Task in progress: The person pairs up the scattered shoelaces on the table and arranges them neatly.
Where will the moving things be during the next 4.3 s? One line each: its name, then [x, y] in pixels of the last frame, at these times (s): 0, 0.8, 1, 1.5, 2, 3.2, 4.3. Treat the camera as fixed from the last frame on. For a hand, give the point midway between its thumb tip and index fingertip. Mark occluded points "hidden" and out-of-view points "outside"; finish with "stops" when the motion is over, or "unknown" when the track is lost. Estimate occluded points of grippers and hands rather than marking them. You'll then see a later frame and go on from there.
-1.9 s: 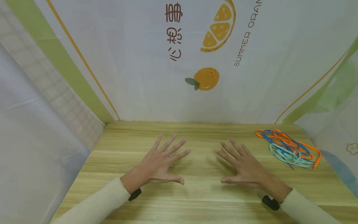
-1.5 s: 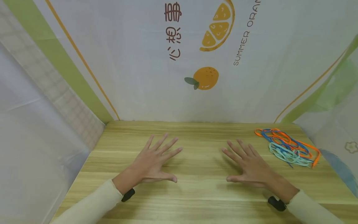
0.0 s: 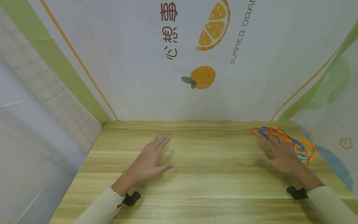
tangled bunch of colorful shoelaces: [289, 141] [276, 141] [275, 140] [258, 141] [237, 150] [208, 177] [203, 186]
left hand: [169, 151] [206, 152] [210, 154] [213, 156] [207, 154] [184, 168] [193, 193]
right hand: [255, 146] [282, 141] [280, 142] [262, 149] [241, 158] [212, 185] [208, 194]

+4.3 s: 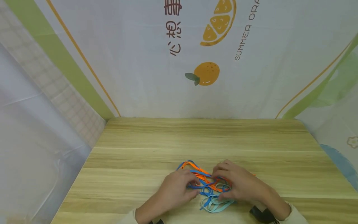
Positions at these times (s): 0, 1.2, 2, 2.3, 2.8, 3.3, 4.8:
mint green shoelace: hidden [207, 182] [207, 157] [206, 145] [207, 132] [208, 121] [208, 122]
left hand: [196, 190] [198, 186] [195, 157] [190, 145] [179, 132] [167, 122] [139, 119]
right hand: [211, 192] [208, 186] [215, 161] [219, 150] [231, 134] [246, 125] [271, 125]

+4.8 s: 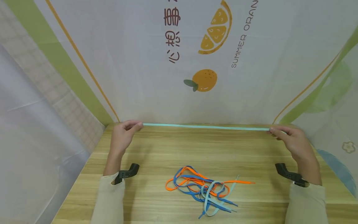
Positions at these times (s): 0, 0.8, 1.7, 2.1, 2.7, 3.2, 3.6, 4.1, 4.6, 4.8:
mint green shoelace: [206, 127] [208, 129] [208, 129] [208, 133] [208, 135] [207, 132] [205, 132] stops
left hand: [139, 123] [133, 127] [129, 128] [131, 131] [135, 134] [137, 132] [140, 131] stops
right hand: [268, 130] [275, 133] [284, 131] [282, 134] [277, 136] [272, 135] [266, 133] [261, 134] stops

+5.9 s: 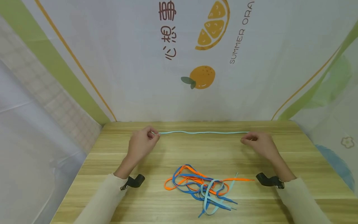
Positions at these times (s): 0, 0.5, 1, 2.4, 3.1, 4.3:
mint green shoelace: [211, 193] [211, 193] [210, 193] [212, 169] [206, 155] [207, 138]
left hand: [156, 135] [190, 163] [208, 180] [194, 173] [166, 156] [143, 139]
right hand: [238, 141] [215, 173] [214, 183] [226, 173] [240, 161] [267, 142]

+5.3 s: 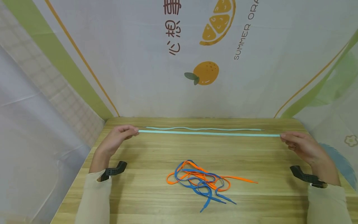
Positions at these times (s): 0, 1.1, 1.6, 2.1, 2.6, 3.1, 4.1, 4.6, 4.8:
left hand: [135, 133] [134, 130] [136, 130] [139, 128] [142, 131] [143, 130] [142, 130] stops

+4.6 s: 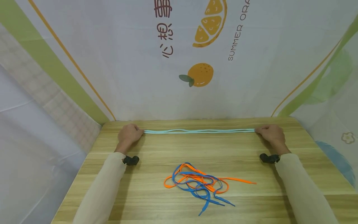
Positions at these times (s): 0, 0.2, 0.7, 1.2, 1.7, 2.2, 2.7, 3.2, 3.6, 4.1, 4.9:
blue shoelace: hidden hidden hidden hidden hidden hidden hidden [206, 177] [207, 178] [209, 170] [208, 159]
left hand: [139, 133] [137, 132] [133, 133] [138, 131] [155, 135] [176, 154] [187, 171] [194, 174] [203, 177] [202, 175] [185, 164]
right hand: [257, 131] [257, 131] [260, 131] [258, 133] [241, 138] [222, 154] [213, 175] [212, 181] [210, 181] [213, 169] [229, 161]

